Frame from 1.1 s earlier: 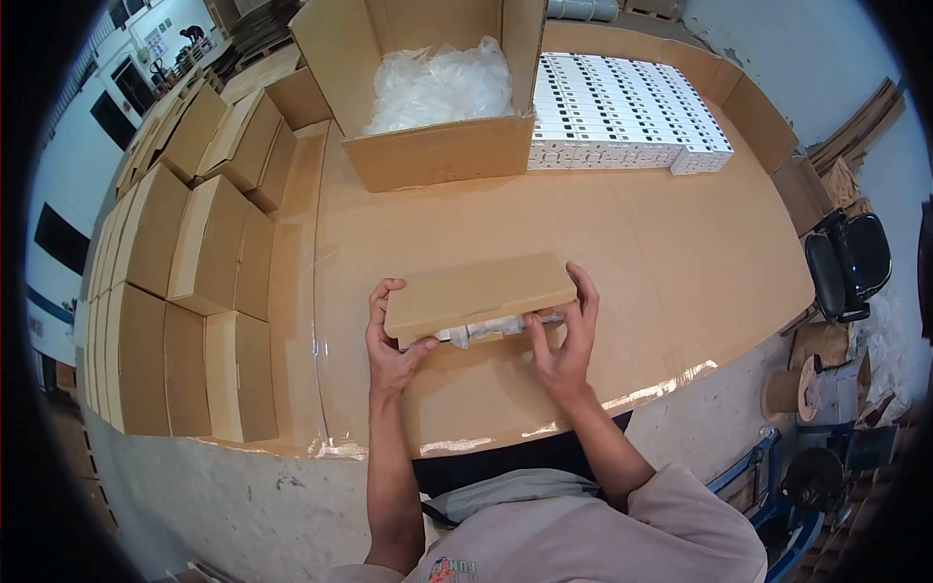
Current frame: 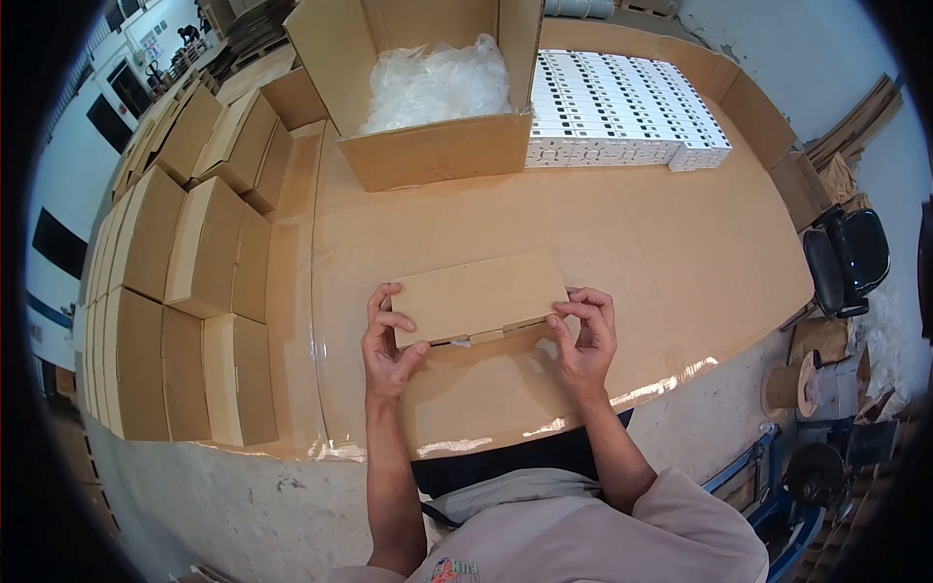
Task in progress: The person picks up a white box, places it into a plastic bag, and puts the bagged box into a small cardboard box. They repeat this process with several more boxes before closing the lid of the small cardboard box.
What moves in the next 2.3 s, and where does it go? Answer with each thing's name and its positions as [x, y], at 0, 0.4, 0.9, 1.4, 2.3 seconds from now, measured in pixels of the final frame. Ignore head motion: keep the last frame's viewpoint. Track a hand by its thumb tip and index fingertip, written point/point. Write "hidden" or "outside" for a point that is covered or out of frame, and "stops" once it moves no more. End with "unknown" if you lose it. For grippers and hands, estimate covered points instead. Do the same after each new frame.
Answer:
left hand: [432, 345]/[410, 330] [430, 343]/[411, 331] [481, 343]/[441, 336] [476, 340]/[442, 343] [454, 346]/[417, 300]
right hand: [548, 318]/[557, 307] [543, 322]/[550, 310] [498, 346]/[497, 330] [497, 340]/[502, 333] [564, 310]/[566, 294]

